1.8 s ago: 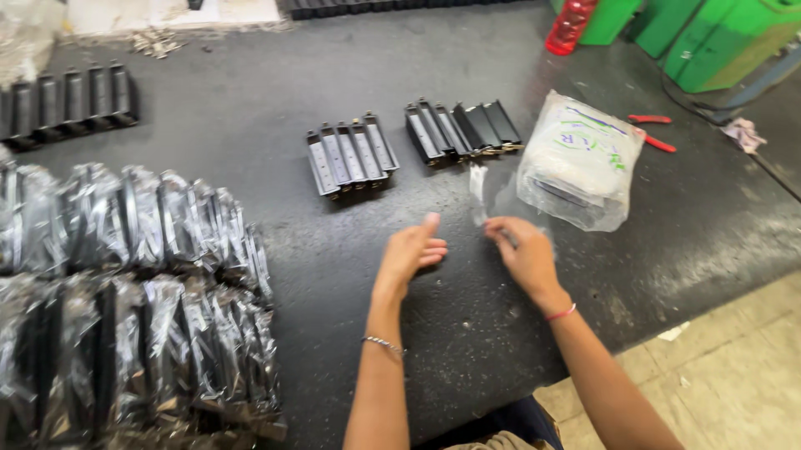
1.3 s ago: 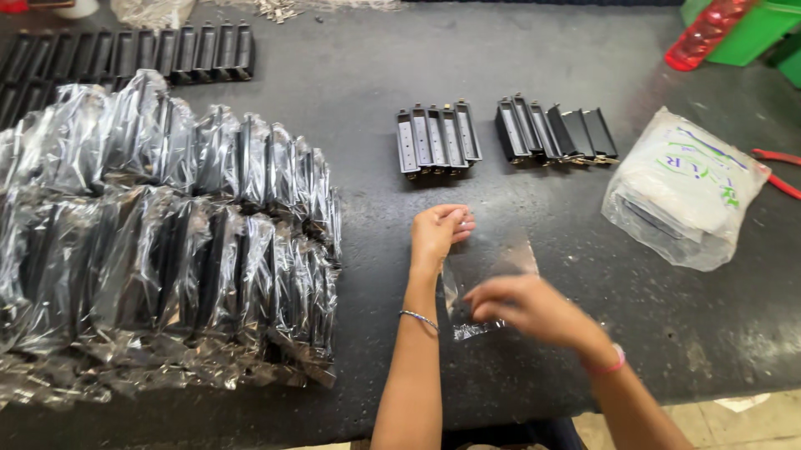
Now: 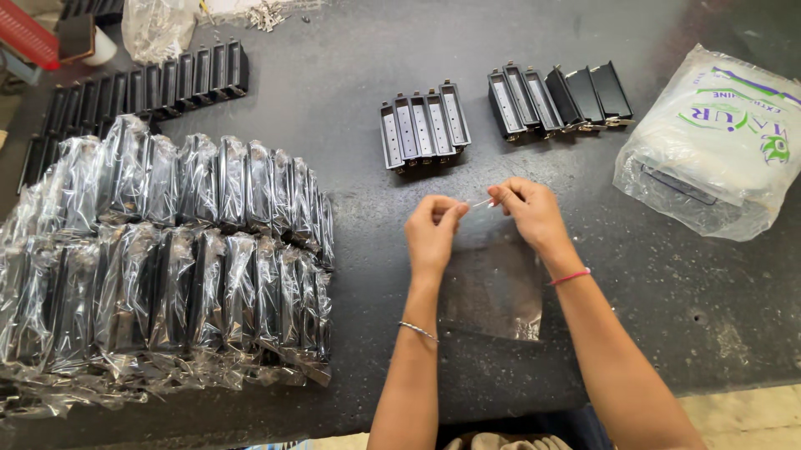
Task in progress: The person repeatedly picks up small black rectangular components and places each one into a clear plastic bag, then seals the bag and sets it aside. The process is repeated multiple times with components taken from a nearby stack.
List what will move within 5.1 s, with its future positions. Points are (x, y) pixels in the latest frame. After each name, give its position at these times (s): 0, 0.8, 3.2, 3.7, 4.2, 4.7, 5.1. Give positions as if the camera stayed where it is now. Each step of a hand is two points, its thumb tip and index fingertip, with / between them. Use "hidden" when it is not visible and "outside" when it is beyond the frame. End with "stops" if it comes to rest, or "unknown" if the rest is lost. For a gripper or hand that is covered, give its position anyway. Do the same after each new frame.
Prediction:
clear plastic bag: (493, 273) (489, 280) (424, 206) (534, 199) (479, 228) (415, 221) (406, 220)
left hand: (462, 205)/(456, 208) (462, 200)/(462, 206) (463, 205)/(472, 208) (519, 258)/(520, 252) (426, 212)/(422, 209) (378, 200)/(361, 189) (467, 241)/(448, 193)
right hand: (490, 188)/(493, 203) (477, 198)/(476, 208) unknown

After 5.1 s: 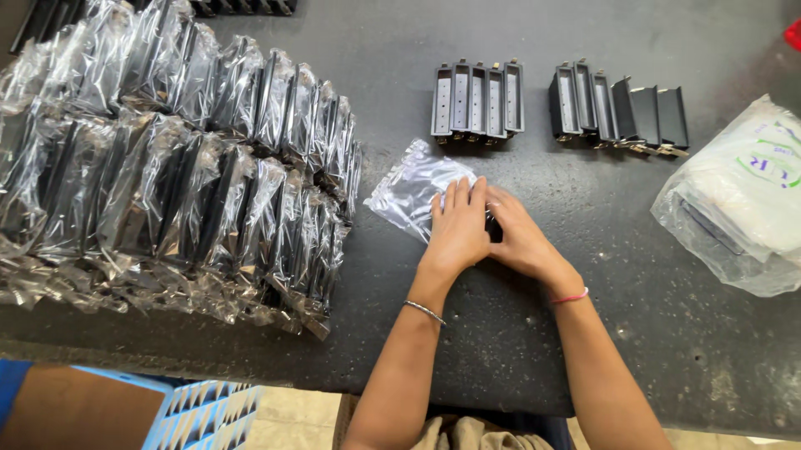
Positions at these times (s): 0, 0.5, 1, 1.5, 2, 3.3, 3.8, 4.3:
clear plastic bag: (425, 194) (433, 193) (440, 195) (488, 197) (491, 199) (512, 208) (530, 234) (516, 253)
black rectangular component: (513, 99) (513, 99) (575, 214) (563, 236) (530, 207) (510, 209) (505, 230) (521, 256)
left hand: (482, 230)/(476, 178) (479, 186)/(479, 170) (496, 184)/(499, 167) (562, 212)/(562, 191) (564, 209)/(565, 192) (570, 267)/(575, 239) (499, 207)/(521, 199) (517, 239)/(523, 239)
right hand: (481, 238)/(480, 194) (507, 144)/(518, 113) (611, 222)/(609, 233) (582, 240)/(575, 243) (569, 244)/(566, 239) (554, 256)/(550, 249) (537, 302)/(535, 270) (576, 253)/(573, 245)

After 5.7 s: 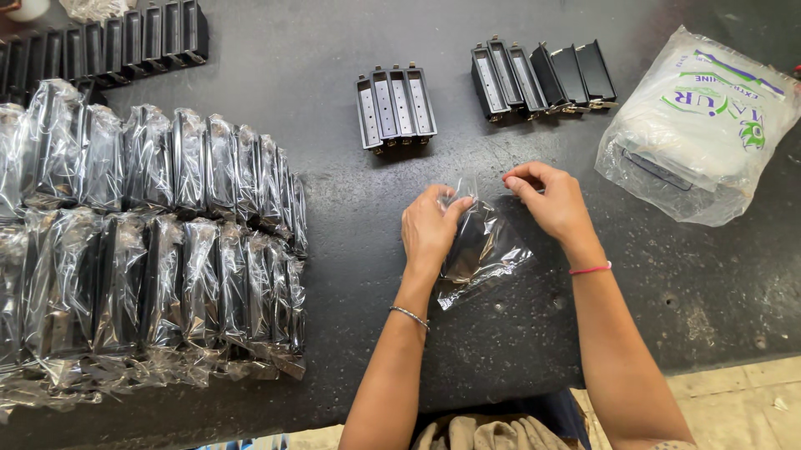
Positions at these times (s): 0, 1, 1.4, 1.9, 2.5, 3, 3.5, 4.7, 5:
clear plastic bag: (482, 244) (456, 233) (458, 205) (450, 245) (452, 249) (457, 247) (456, 212) (468, 206) (468, 206)
black rectangular component: (467, 244) (457, 235) (463, 217) (447, 244) (451, 249) (456, 249) (452, 223) (460, 219) (458, 218)
left hand: (467, 201)/(446, 196) (409, 175)/(421, 181) (449, 210)/(421, 181) (446, 195)/(434, 195) (451, 215)/(454, 192) (468, 206)/(431, 170) (461, 202)/(449, 188) (471, 207)/(453, 198) (474, 208)/(449, 190)
right hand: (511, 181)/(509, 176) (482, 220)/(467, 201) (490, 195)/(478, 188) (470, 222)/(456, 211) (470, 219)/(458, 209) (476, 221)/(460, 205) (487, 196)/(480, 179) (483, 198)/(470, 182) (482, 191)/(468, 182)

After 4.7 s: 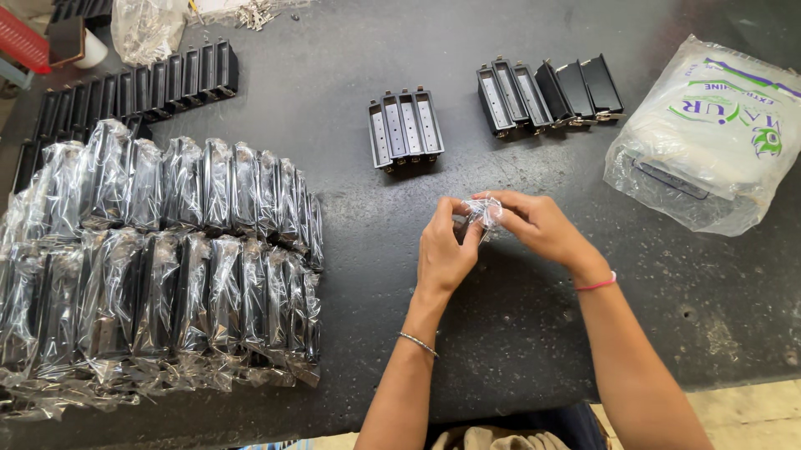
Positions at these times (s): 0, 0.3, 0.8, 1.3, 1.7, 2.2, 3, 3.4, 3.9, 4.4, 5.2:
clear plastic bag: (478, 220) (477, 220) (476, 225) (473, 225) (470, 224) (474, 223) (476, 226) (476, 221) (480, 225) (483, 225) (462, 207)
black rectangular component: (471, 233) (468, 232) (471, 230) (470, 230) (468, 230) (472, 228) (475, 228) (475, 225) (479, 226) (481, 227) (462, 210)
left hand: (481, 220)/(463, 212) (484, 221)/(459, 204) (486, 222)/(476, 199) (473, 221)/(476, 203) (469, 217)/(475, 199) (475, 219)/(472, 200) (474, 220)/(480, 205) (479, 222)/(466, 200) (482, 222)/(467, 200) (481, 222)/(482, 201) (460, 210)/(442, 189)
right hand: (492, 212)/(480, 196) (491, 205)/(477, 197) (487, 202)/(483, 199) (481, 202)/(478, 206) (488, 216)/(477, 204) (488, 207)/(482, 206) (490, 213)/(481, 209) (490, 211)/(482, 207) (491, 208)/(481, 204) (490, 206)/(488, 204) (475, 212)/(466, 193)

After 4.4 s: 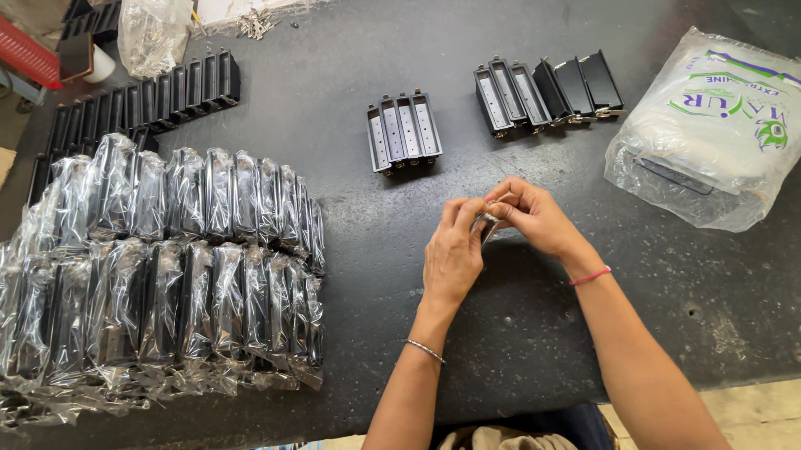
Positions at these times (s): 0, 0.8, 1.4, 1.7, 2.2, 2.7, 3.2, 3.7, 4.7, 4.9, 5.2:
clear plastic bag: (484, 225) (463, 208) (480, 197) (302, 152) (84, 261) (57, 299) hidden hidden hidden hidden hidden
black rectangular component: (483, 228) (463, 211) (480, 198) (303, 155) (84, 261) (57, 299) hidden hidden hidden hidden hidden
left hand: (481, 223)/(482, 202) (460, 211)/(442, 191) (487, 226)/(465, 188) (318, 185)/(281, 167) (121, 257)/(91, 232) (16, 315)/outside (204, 268)/(160, 263) (422, 207)/(403, 188) (414, 198)/(402, 184) (417, 197)/(405, 183) (421, 194)/(410, 181)
right hand: (491, 206)/(489, 204) (476, 213)/(467, 194) (488, 180)/(484, 175) (489, 172)/(478, 170) (481, 183)/(469, 188) (478, 192)/(468, 194) (479, 198)/(472, 199) (494, 192)/(491, 190) (699, 114)/(700, 112) (706, 112)/(707, 109) (715, 104)/(718, 104)

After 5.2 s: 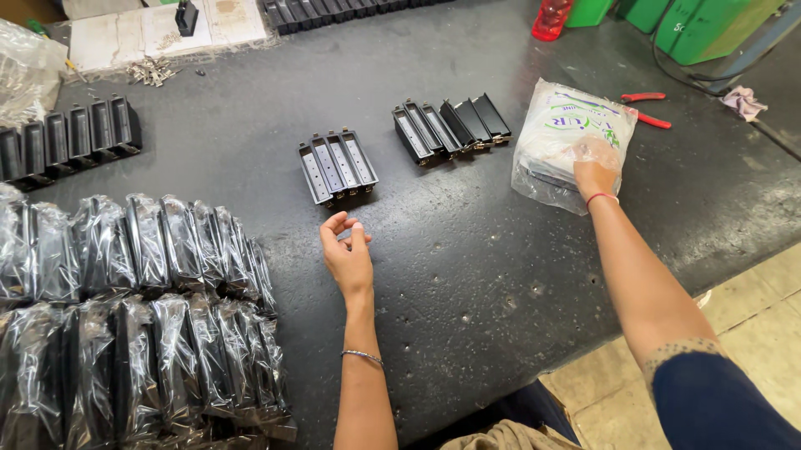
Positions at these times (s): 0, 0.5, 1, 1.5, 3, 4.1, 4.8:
clear plastic bag: hidden hidden (549, 187) (476, 229) (367, 237) (378, 238) (409, 255)
clear plastic bag: hidden hidden (552, 187) (486, 230) (498, 225) (578, 150) hidden
left hand: (357, 224)/(344, 214) (366, 224)/(354, 214) (408, 225)/(393, 213) (456, 247)/(433, 236) (341, 243)/(347, 239) (361, 236)/(366, 224) (386, 252)/(379, 248)
right hand: (570, 128)/(571, 129) (547, 154)/(578, 154) (504, 205)/(532, 206) (442, 274)/(453, 261) (524, 209)/(527, 204) (540, 137)/(562, 113) (423, 208)/(392, 232)

